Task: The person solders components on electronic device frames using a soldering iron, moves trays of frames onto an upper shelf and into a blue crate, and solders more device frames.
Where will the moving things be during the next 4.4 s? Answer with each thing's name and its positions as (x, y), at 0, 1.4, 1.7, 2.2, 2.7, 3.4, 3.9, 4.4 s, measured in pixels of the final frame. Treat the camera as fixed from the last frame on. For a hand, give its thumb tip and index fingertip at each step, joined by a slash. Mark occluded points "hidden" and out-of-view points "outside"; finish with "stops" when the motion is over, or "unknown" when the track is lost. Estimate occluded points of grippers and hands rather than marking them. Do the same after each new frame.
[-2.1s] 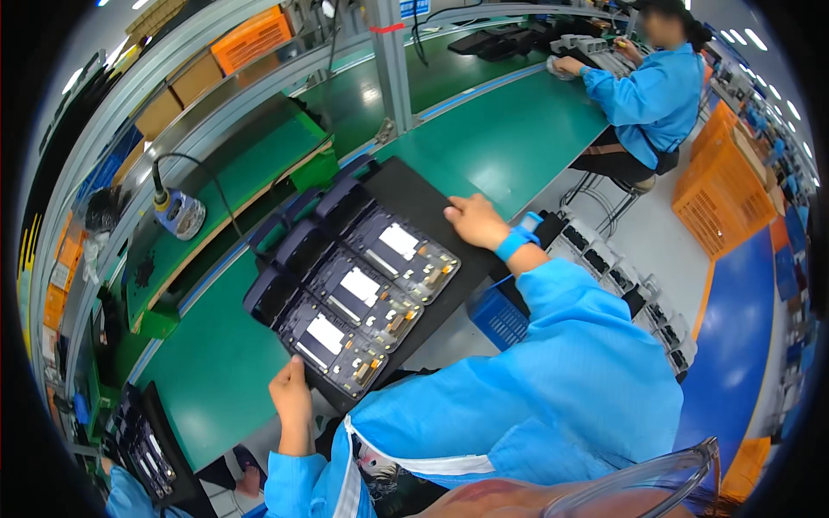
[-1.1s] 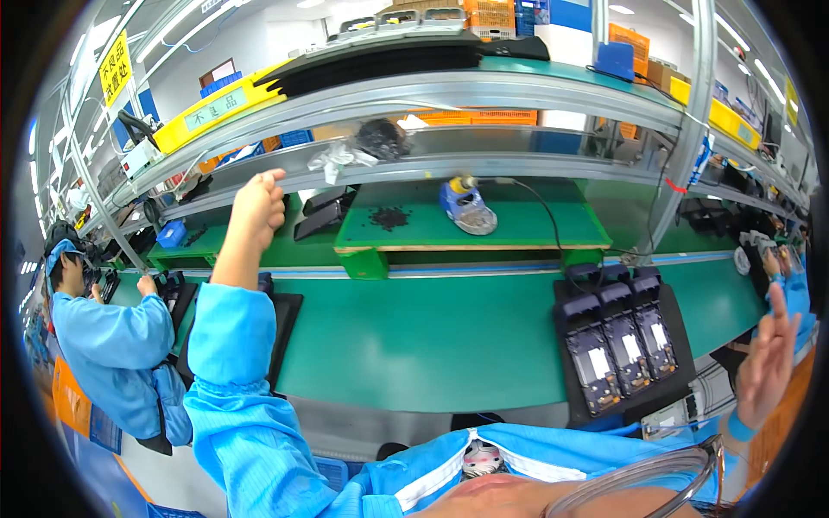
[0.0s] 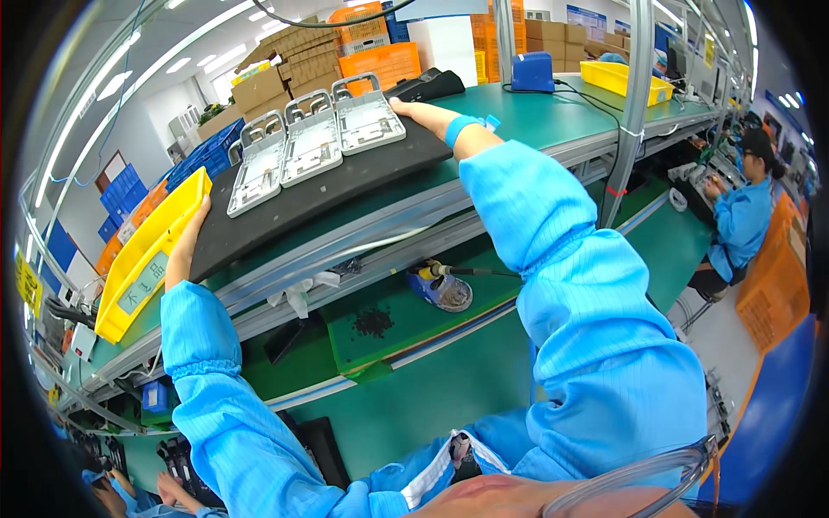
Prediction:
black foam tray of white device frames: (317, 162) (665, 304) (696, 303) (670, 261) (662, 266) (675, 251) (676, 243) (672, 240)
left hand: (207, 201)/(200, 205) (639, 284)/(648, 279) (668, 282)/(667, 286) (643, 241)/(639, 248) (635, 240)/(632, 248) (658, 252)/(653, 267) (687, 256)/(672, 264) (550, 374)/(543, 379)
right hand: (391, 98)/(384, 116) (755, 263)/(744, 252) (747, 286)/(737, 292) (711, 259)/(704, 269) (713, 283)/(702, 280) (708, 264)/(701, 269) (690, 265)/(687, 264) (668, 302)/(662, 302)

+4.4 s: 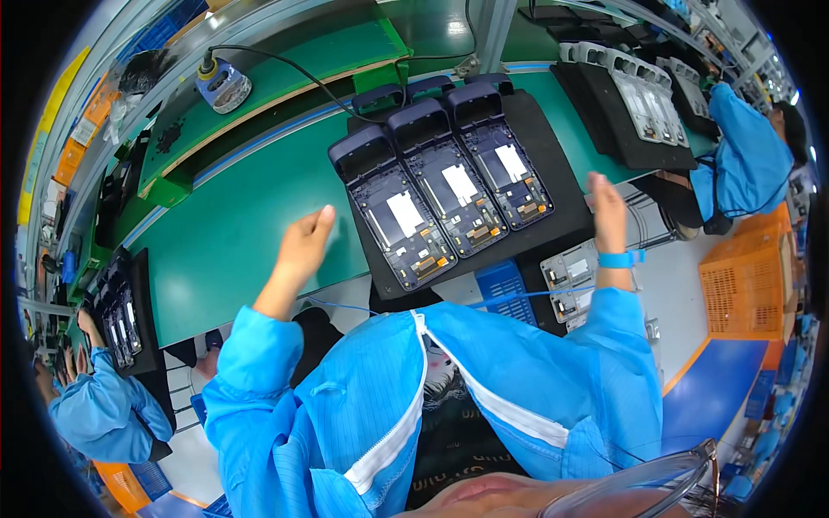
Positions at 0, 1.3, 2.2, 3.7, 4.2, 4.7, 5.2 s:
black foam tray of dark purple device frames: (456, 192) (505, 184) (469, 166) stops
black foam tray of dark purple device frames: (126, 317) (126, 317) (126, 317) (231, 291) (290, 241) stops
left hand: (332, 212)/(338, 221) (420, 183)/(429, 184) (134, 287)/(133, 270) (192, 364)/(221, 354) (236, 321)/(274, 328) (219, 361)/(237, 355) (268, 327)/(281, 338)
right hand: (599, 178)/(591, 177) (612, 191)/(614, 185) (312, 225)/(314, 214) (297, 267)/(308, 270) (389, 206)/(397, 191) (375, 264)/(373, 238) (331, 337)/(322, 323)

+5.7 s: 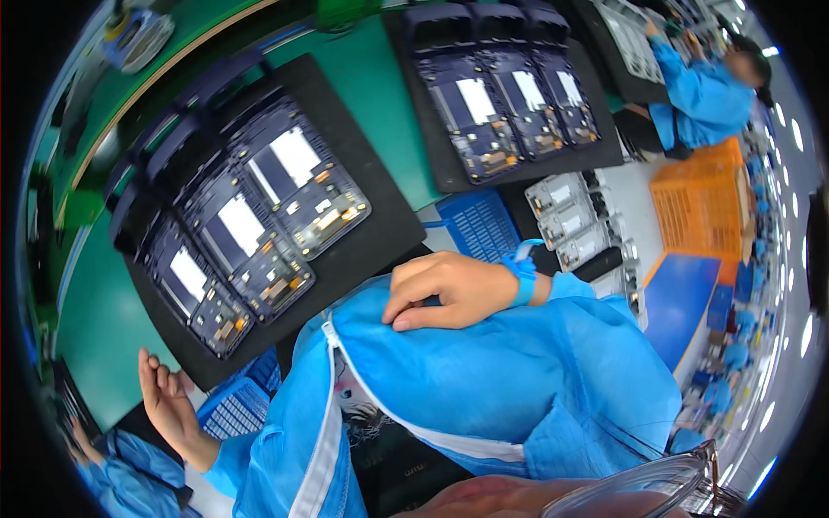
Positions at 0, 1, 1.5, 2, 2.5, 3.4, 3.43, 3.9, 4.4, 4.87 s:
corded soldering iron: hidden hidden hidden hidden (291, 112) (250, 115) (249, 115) (249, 117) (249, 119) (244, 122)
left hand: (146, 368)/(148, 346) (112, 267)/(127, 262) (137, 237)/(133, 225) (142, 234)/(138, 227) (134, 234)/(133, 226) (134, 247)/(131, 236) stops

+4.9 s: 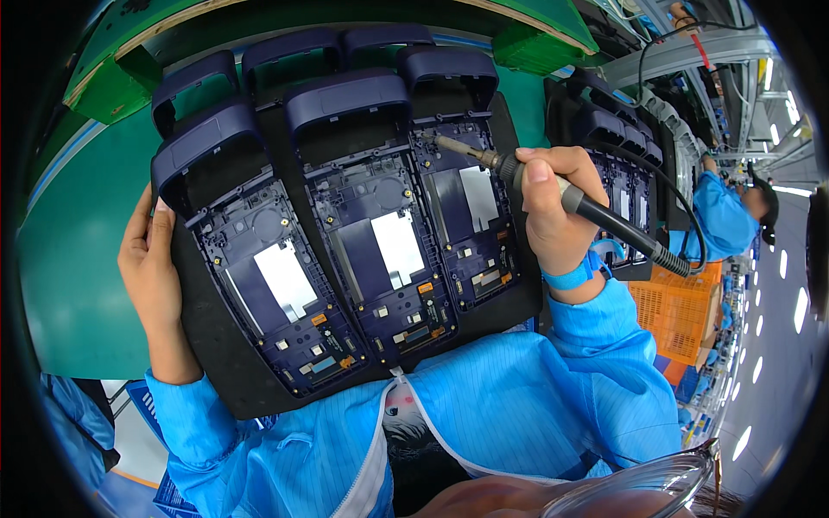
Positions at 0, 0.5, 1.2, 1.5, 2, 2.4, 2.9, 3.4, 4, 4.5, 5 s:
black foam tray of dark purple device frames: (363, 253) (336, 254) (326, 252) (328, 251) (332, 250) (335, 249) (310, 264) (314, 263) (320, 257) (328, 257) (341, 254)
corded soldering iron: (549, 188) (500, 238) (460, 230) (459, 229) (459, 235) (460, 238) (279, 296) (280, 285) (280, 284) (281, 288) (402, 199)
left hand: (161, 207)/(155, 182) (167, 194)/(161, 175) (168, 195)/(165, 177) (169, 195)/(165, 177) (169, 190)/(166, 173) (170, 194)/(166, 176) (175, 192)/(171, 175) (175, 189)/(171, 172) (176, 191)/(171, 175) (176, 192)/(170, 179) (173, 202)/(168, 181)
right hand: (528, 165)/(528, 162) (480, 221)/(484, 204) (441, 216)/(444, 195) (441, 216)/(444, 195) (436, 216)/(439, 199) (439, 219)/(445, 199) (284, 272)/(283, 245) (284, 258)/(279, 235) (283, 262)/(281, 237) (283, 262)/(282, 236) (397, 140)/(400, 117)

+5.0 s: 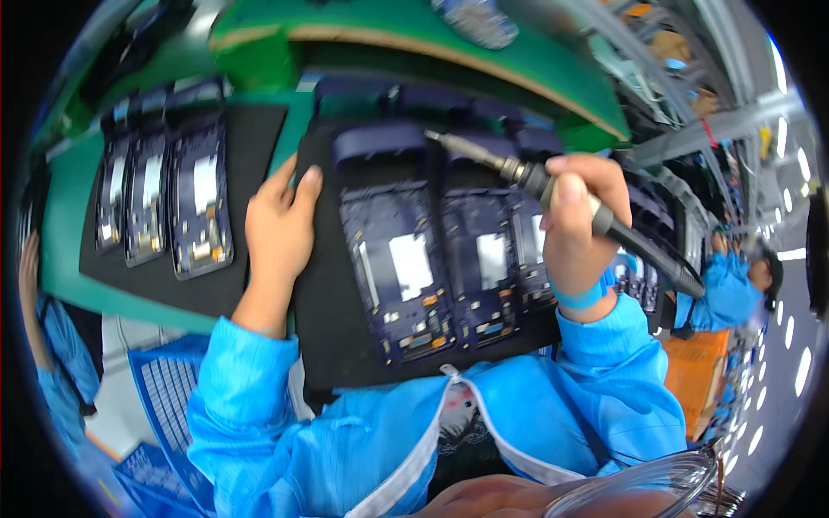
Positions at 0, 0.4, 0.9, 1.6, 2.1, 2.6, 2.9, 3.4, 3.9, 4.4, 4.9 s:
black foam tray of dark purple device frames: (645, 253) (645, 253) (645, 253) (645, 253) (645, 253) (633, 300) (620, 276) (617, 279) (624, 280) (612, 268) (614, 268)
black foam tray of dark purple device frames: (440, 259) (450, 242) (443, 241) (430, 231) (460, 231) (461, 203) stops
corded soldering iron: (563, 197) (604, 13) outside outside stops
left hand: (318, 173)/(305, 156) (323, 166)/(306, 150) (320, 168)/(302, 154) (286, 213)/(272, 214) (335, 195)/(342, 206) (605, 236)/(587, 233) (594, 220)/(578, 221) (595, 229)/(560, 239) (609, 227)/(584, 241) (595, 220)/(559, 221) (610, 221)/(587, 228)
right hand: (557, 175)/(554, 166) outside outside (565, 290)/(566, 273) (611, 313)/(612, 289) (671, 347)/(671, 332) (659, 321)/(656, 310) (659, 310)/(655, 301) (659, 311)/(659, 304) (655, 295)/(659, 289) (663, 280)/(643, 284)

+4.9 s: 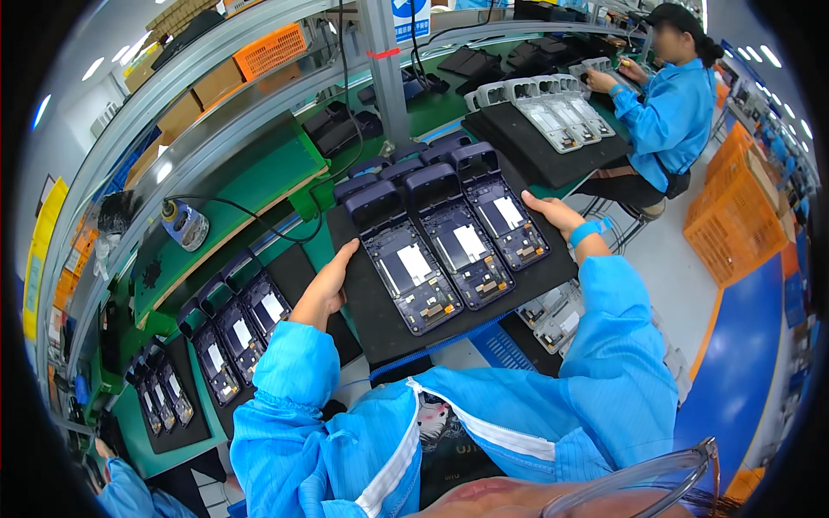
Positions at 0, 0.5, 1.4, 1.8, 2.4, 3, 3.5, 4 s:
black foam tray of dark purple device frames: (451, 246) (459, 254) (548, 293) (570, 301) (238, 10) (193, 27) (229, 33) hidden
left hand: (358, 241)/(373, 254) (333, 247)/(353, 255) (271, 310)/(333, 315) (307, 329)/(362, 325) unknown
right hand: (525, 195)/(527, 214) (553, 206)/(547, 215) (717, 251)/(687, 261) (724, 267)/(698, 272) outside outside outside (303, 122)/(312, 129)

